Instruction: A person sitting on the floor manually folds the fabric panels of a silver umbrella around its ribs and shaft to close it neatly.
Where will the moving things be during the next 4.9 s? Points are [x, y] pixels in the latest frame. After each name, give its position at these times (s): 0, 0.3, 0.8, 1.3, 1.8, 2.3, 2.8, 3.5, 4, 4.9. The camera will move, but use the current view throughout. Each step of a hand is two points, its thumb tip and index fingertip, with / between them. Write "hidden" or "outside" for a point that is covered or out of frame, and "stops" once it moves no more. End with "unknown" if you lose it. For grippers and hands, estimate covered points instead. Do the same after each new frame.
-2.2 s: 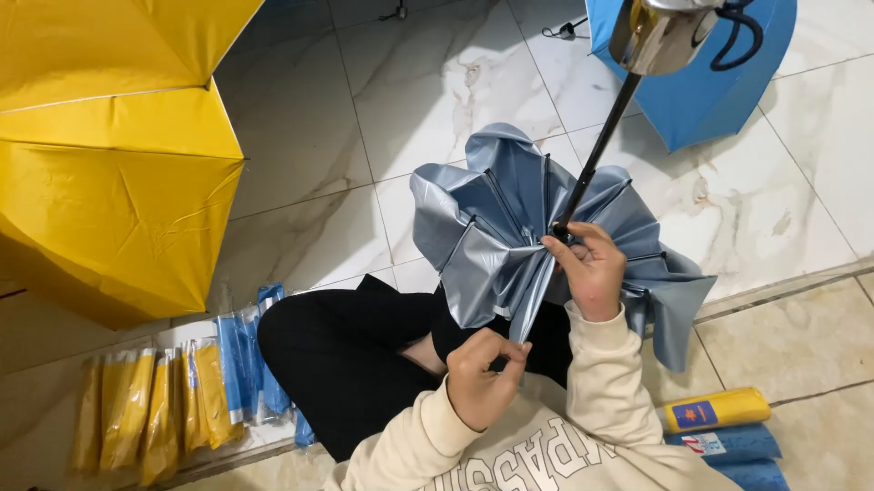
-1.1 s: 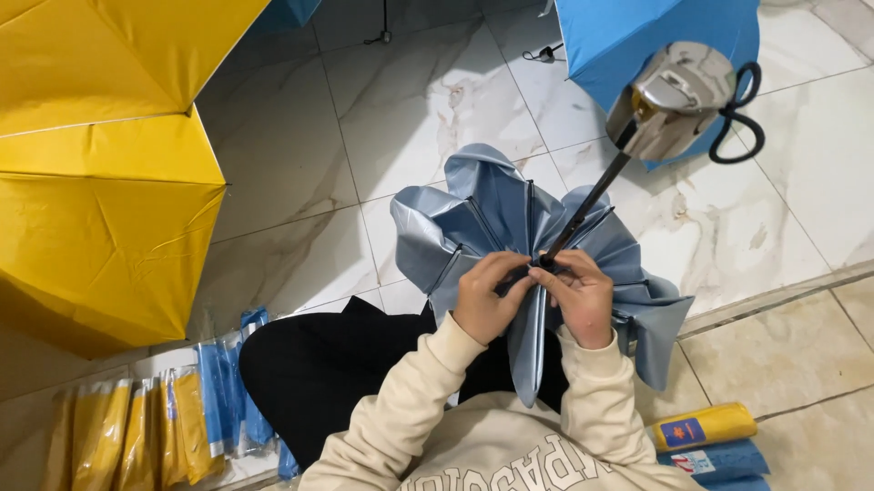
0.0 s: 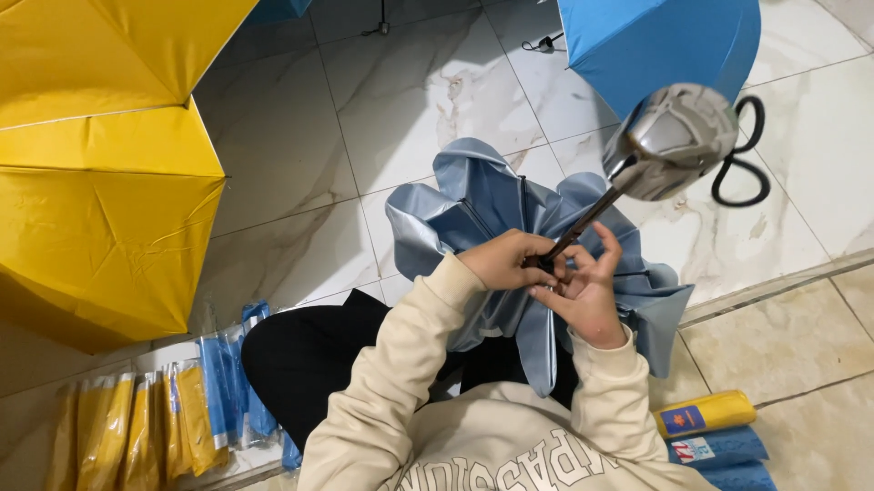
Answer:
silver-blue folding umbrella: [535, 251] [538, 253] [537, 250] [542, 245] [543, 245] [548, 232] [546, 229] [529, 226] [525, 233] [529, 235]
left hand: [555, 277]/[570, 268] [568, 277]/[569, 267] [565, 261]/[566, 254] [577, 260]/[577, 252] [545, 262]/[589, 224] [535, 257]/[535, 245] [435, 230]/[433, 236] [500, 277]/[509, 271] [490, 275]/[485, 282] [486, 279]/[481, 277]
right hand: [531, 290]/[595, 222] [566, 331]/[609, 269] [637, 263]/[634, 246] [575, 266]/[589, 247] [549, 256]/[550, 242] [567, 219]/[572, 217] [568, 224]/[573, 225] [548, 219]/[556, 216] [532, 228]/[545, 221] [539, 228]/[551, 223]

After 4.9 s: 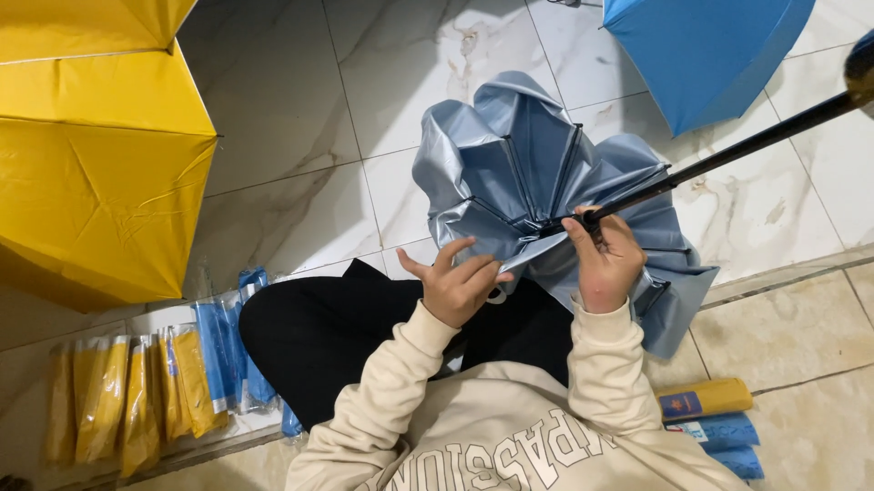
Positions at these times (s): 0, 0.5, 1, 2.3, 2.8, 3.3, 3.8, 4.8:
silver-blue folding umbrella: [554, 221] [551, 224] [550, 226] [556, 226] [556, 228] [551, 224] [559, 223] [575, 218]
left hand: [505, 267]/[498, 264] [523, 266]/[518, 261] [536, 293]/[502, 297] [521, 312]/[503, 314] [516, 326]/[487, 329] [486, 252]/[450, 210] [528, 284]/[532, 214] [546, 283]/[571, 231]
right hand: [566, 213]/[579, 209] [550, 218]/[565, 211] [568, 223]/[582, 217] [577, 226]/[589, 220] [571, 226]/[586, 220] stops

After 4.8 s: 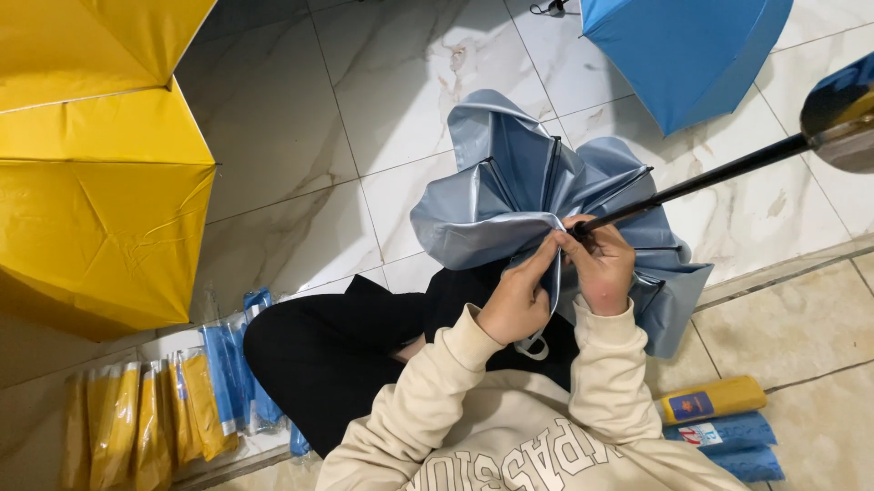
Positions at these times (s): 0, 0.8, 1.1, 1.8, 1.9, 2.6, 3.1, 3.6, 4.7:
left hand: [538, 286]/[559, 234] [548, 280]/[561, 246] [548, 278]/[562, 249] [543, 297]/[562, 241] [540, 305]/[560, 244] [519, 315]/[520, 305] [504, 302]/[492, 306] [495, 313]/[503, 310] [552, 273]/[531, 242]
right hand: [555, 233]/[566, 225] [550, 229]/[564, 224] [546, 228]/[562, 224] [558, 215]/[567, 220] [557, 216]/[566, 220] [556, 209]/[565, 215] [558, 208]/[565, 218] [553, 208]/[562, 213] [550, 220]/[562, 221]

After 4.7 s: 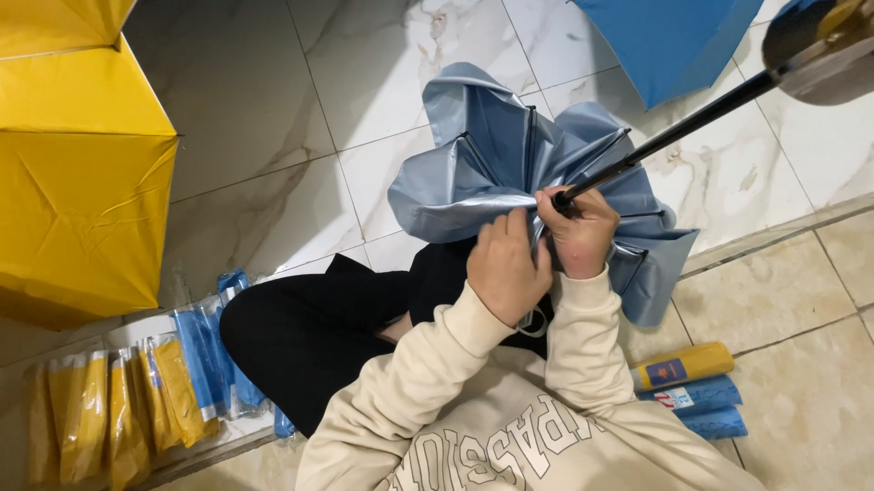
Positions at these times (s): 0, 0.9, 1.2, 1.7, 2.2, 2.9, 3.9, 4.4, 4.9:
left hand: [541, 247]/[520, 216] [527, 277]/[520, 296] [555, 301]/[526, 309] [516, 311]/[506, 327] [513, 318]/[497, 336] [536, 334]/[516, 349] [516, 248]/[531, 243] [547, 225]/[547, 186] [559, 240]/[580, 214]
right hand: [539, 193]/[551, 194] [525, 187]/[535, 187] [527, 182]/[534, 188] [548, 180]/[556, 187] [540, 188]/[547, 195] [536, 186]/[542, 194] [537, 194]/[547, 199] [535, 238]/[569, 183] [540, 255]/[625, 175]

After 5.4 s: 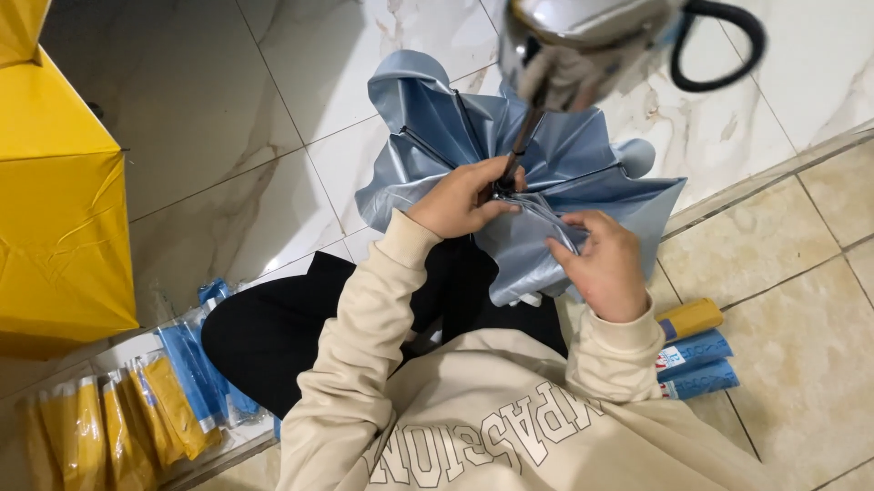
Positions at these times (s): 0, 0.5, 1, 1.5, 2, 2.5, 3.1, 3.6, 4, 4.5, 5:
silver-blue folding umbrella: [511, 180] [511, 179] [508, 178] [516, 175] [517, 172] [519, 169] [431, 175] [282, 256] [210, 313] [198, 336] [199, 347]
left hand: [518, 209]/[527, 177] [512, 197]/[518, 168] [511, 202]/[513, 178] [532, 195]/[524, 176] [541, 206]/[527, 190] [558, 202]/[540, 184] [472, 219]/[443, 201] [328, 287]/[293, 280] [238, 334]/[217, 341] [215, 361]/[194, 370] [224, 367]/[201, 379]
right hand: [551, 243]/[564, 220] [566, 287]/[590, 249] [588, 255]/[592, 260] [607, 227]/[601, 225] [644, 196]/[617, 217] [623, 204]/[614, 227] [567, 164]/[546, 187] [397, 203]/[422, 216] [335, 221]/[349, 233] [278, 240]/[314, 240] [268, 227]/[294, 236]

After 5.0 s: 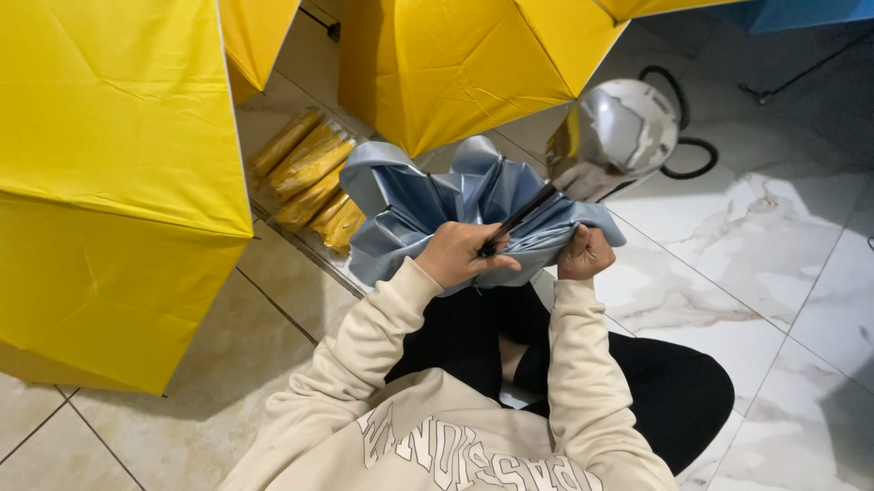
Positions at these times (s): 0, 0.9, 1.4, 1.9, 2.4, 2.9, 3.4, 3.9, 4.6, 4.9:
silver-blue folding umbrella: [481, 226] [482, 221] [486, 217] [485, 217] [486, 216] [481, 217] [480, 218] [480, 216] [474, 211] [471, 206]
left hand: [517, 265]/[493, 251] [514, 251]/[499, 240] [517, 244]/[508, 231] [506, 246]/[504, 221] [505, 251]/[504, 226] [499, 242]/[500, 226] [511, 247]/[503, 226] [494, 237]/[489, 225] [484, 258]/[469, 214] [449, 256]/[440, 257]
right hand: [588, 226]/[578, 245] [566, 221]/[573, 239] [527, 242]/[539, 247] [498, 238]/[514, 237] [491, 235]/[509, 235] [491, 238]/[503, 229] [479, 241]/[516, 242] [466, 239]/[491, 227] [477, 212]/[490, 216] [469, 207]/[486, 218]

